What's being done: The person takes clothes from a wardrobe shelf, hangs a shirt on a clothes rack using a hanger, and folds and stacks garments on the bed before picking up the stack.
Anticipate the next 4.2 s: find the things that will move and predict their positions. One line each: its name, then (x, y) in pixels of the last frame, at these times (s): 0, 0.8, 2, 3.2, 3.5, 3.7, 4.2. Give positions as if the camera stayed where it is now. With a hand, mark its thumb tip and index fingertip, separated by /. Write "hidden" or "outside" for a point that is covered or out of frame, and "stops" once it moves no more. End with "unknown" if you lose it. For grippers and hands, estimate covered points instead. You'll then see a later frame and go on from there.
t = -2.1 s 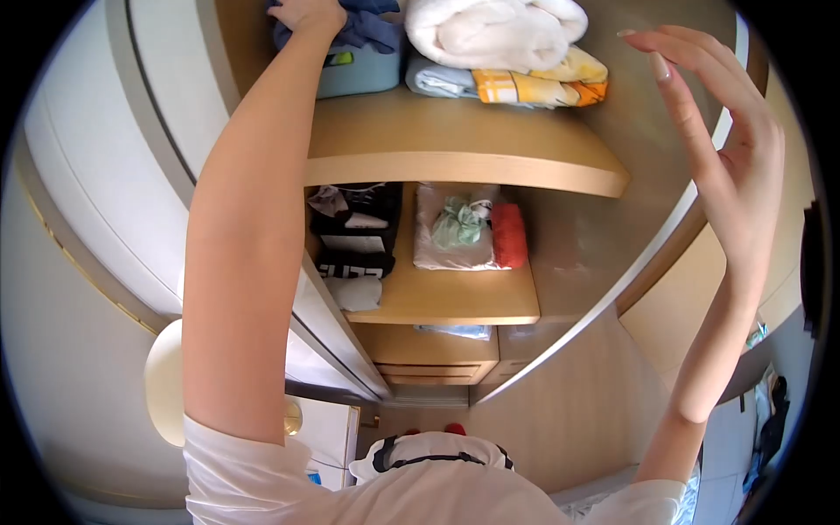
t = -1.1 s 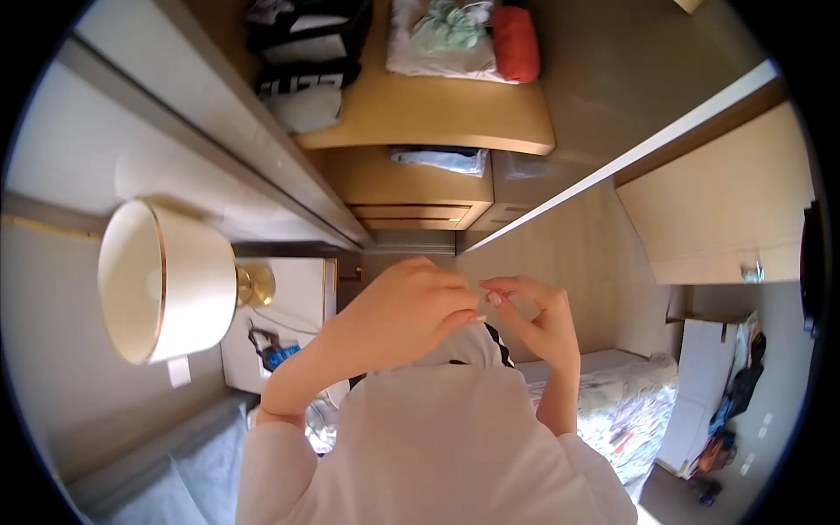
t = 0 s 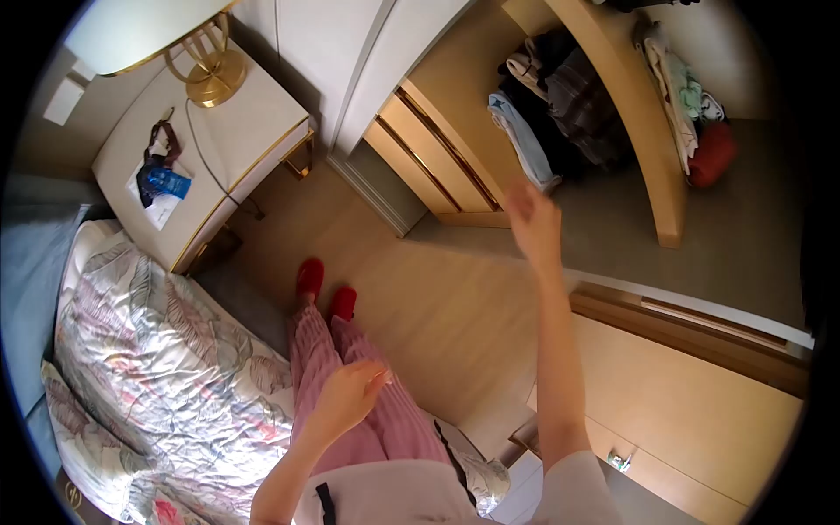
pile of folded clothes with plaid top: (575, 98) (582, 100) (554, 67) (583, 128) (588, 136) stops
left hand: (382, 374)/(385, 376) (386, 313)/(385, 314) (508, 143)/(523, 127) (500, 180)/(515, 167) (461, 172)/(472, 162) (468, 147)/(481, 137) (502, 121)/(519, 106)
right hand: (510, 192)/(514, 175) (561, 115)/(575, 130) (555, 98)/(589, 59) (528, 147)/(551, 119) (515, 177)/(549, 164) (525, 167)/(551, 157) (513, 157)/(512, 147)

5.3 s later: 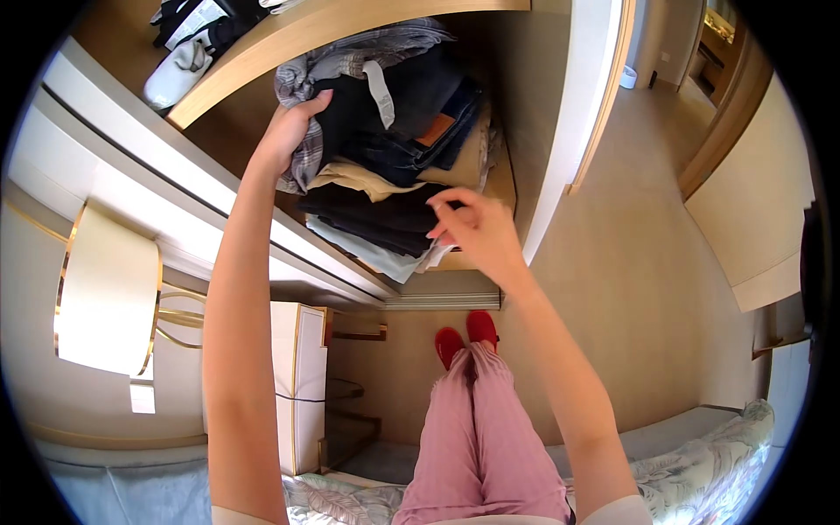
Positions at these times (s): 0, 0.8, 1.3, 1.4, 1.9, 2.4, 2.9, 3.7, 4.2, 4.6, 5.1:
pile of folded clothes with plaid top: (381, 112) (362, 121) (364, 105) (360, 108) (354, 116) (374, 109) (365, 135) (347, 133) (352, 134) (346, 143) (342, 148)
left hand: (329, 85)/(327, 85) (384, 155)/(349, 68) (356, 111)/(325, 70) (358, 115)/(325, 69) (384, 109)/(308, 54) (365, 114)/(298, 81) (384, 179)/(341, 87) (369, 166)/(339, 91) (368, 157)/(341, 90) (370, 172)/(336, 91) (365, 183)/(333, 85)
right hand: (435, 206)/(430, 204) (446, 129)/(417, 127) (472, 176)/(473, 163) (473, 148)/(461, 143) (471, 118)/(452, 114) (406, 221)/(428, 223) (419, 139)/(417, 142) (392, 156)/(395, 150) (402, 249)/(387, 221) (389, 161)/(392, 153) (385, 145)/(383, 140)

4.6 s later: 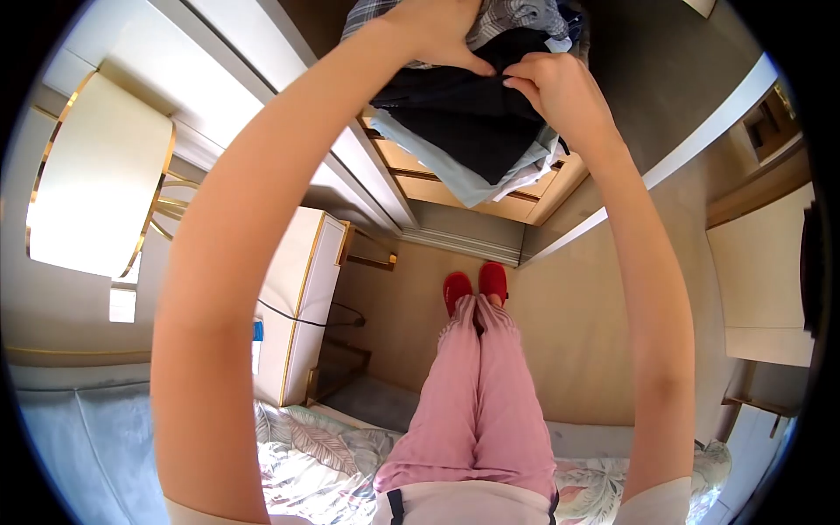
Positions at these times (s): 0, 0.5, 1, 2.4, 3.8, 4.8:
black Dior T-shirt: hidden hidden hidden hidden (509, 162) (517, 76)
folded pale blue and cream clothes: (462, 180) (462, 180) (462, 180) (462, 180) (517, 199) (518, 115)
pile of folded clothes with plaid top: (479, 37) (473, 40) (474, 37) (478, 43) (504, 35) outside
left hand: (486, 78)/outside (473, 89)/outside (469, 82)/outside (490, 91)/outside (518, 81)/(545, 11) (503, 29)/outside
right hand: (511, 75)/(514, 69) (515, 58)/(512, 52) (518, 49)/(515, 45) (478, 140)/(482, 108) (541, 164)/(536, 150) (537, 71)/(524, 53)

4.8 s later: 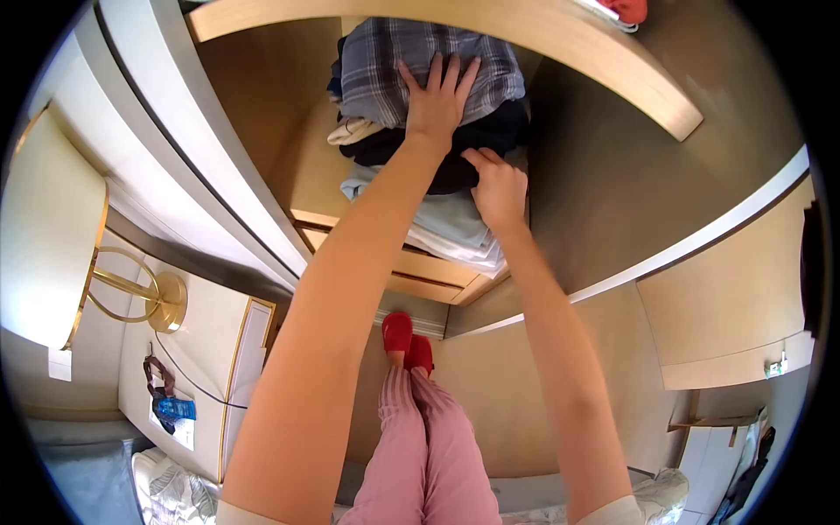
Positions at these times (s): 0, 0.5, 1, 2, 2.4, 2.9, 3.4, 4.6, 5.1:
black Dior T-shirt: (453, 176) (451, 197) (430, 345) (476, 328) (471, 340) (457, 418) outside hidden (733, 454)
folded pale blue and cream clothes: (449, 226) (439, 267) (437, 299) (415, 293) (429, 313) (448, 387) outside hidden (559, 128)
pile of folded clothes with plaid top: (427, 79) (419, 79) (424, 95) (423, 120) (423, 120) (423, 120) (423, 120) hidden hidden
left hand: (446, 119)/(477, 56) (440, 121)/(463, 59) (439, 145)/(468, 96) (367, 297)/(365, 279) (419, 382)/(410, 320) (391, 414)/(385, 370) (314, 501)/(351, 491) unknown
right hand: (475, 171)/(464, 151) (508, 207)/(495, 171) (473, 303)/(472, 294) (460, 301)/(452, 297) (464, 304)/(445, 295) (488, 406)/(479, 384) outside unknown

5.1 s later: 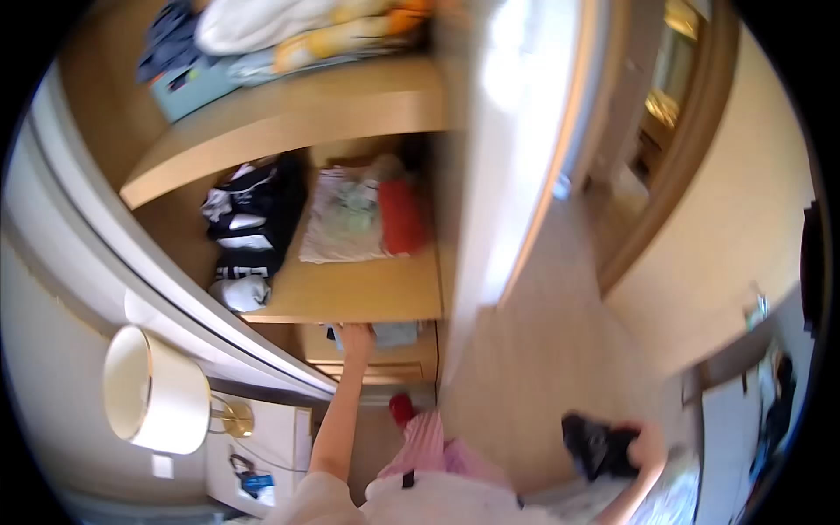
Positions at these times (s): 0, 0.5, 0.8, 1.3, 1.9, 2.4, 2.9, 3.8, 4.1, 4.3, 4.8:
black Dior T-shirt: (600, 448) (645, 385) (663, 328) (667, 194) (655, 140) (643, 107) (650, 126) (710, 159) (726, 179) (738, 190) (764, 214)
left hand: (369, 310)/(360, 301) (513, 442)/(509, 431) (644, 316)/(647, 275) (680, 218)/(689, 213) (635, 150)/(630, 143) (631, 92)/(632, 90) (648, 110)/(649, 107) (716, 144)/(718, 143) (730, 164)/(731, 165) (742, 179)/(744, 180) (767, 212)/(771, 212)
right hand: (633, 443)/(616, 427) (674, 348)/(670, 327) (672, 298)/(667, 284) (685, 189)/(683, 182) (659, 119)/(658, 121) (662, 123)/(661, 118) (669, 145)/(668, 137) (730, 168)/(731, 168) (741, 188)/(742, 189) (753, 198)/(753, 199) (768, 222)/(771, 220)

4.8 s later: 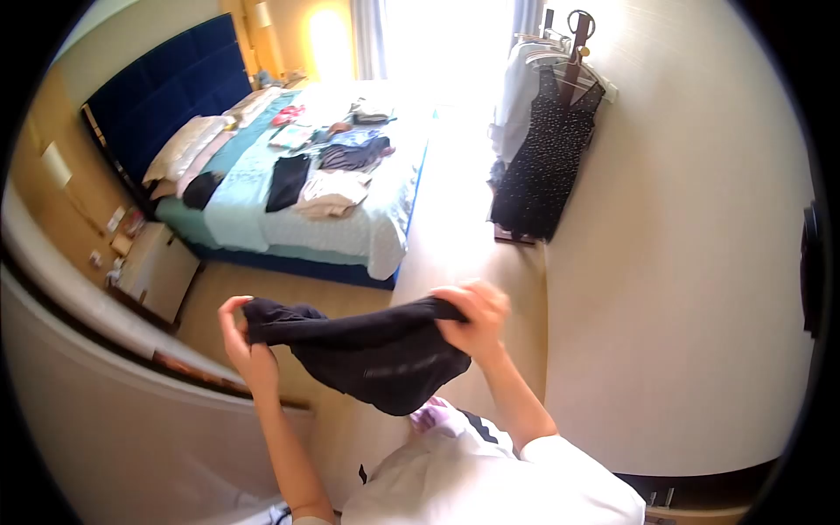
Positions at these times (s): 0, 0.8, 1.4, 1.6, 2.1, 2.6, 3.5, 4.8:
black Dior T-shirt: (367, 352) (374, 144) (448, 95) (454, 82) (468, 64) (480, 48) (471, 34) (474, 38)
pink plastic hanger: hidden hidden (547, 56) (547, 56) (547, 56) (548, 56) (502, 76) (501, 47)
left hand: (258, 320)/(248, 293) (338, 151)/(336, 144) (427, 81)/(423, 76) (445, 76)/(447, 73) (464, 64)/(472, 64) (472, 50)/(480, 47) (477, 34)/(483, 31) (495, 22)/(499, 20)
right hand: (443, 303)/(438, 289) (424, 139)/(420, 126) (496, 83)/(494, 84) (501, 63)/(500, 64) (536, 45)/(540, 45) (552, 51)/(557, 46) (498, 71)/(507, 77) (488, 48)/(492, 52)

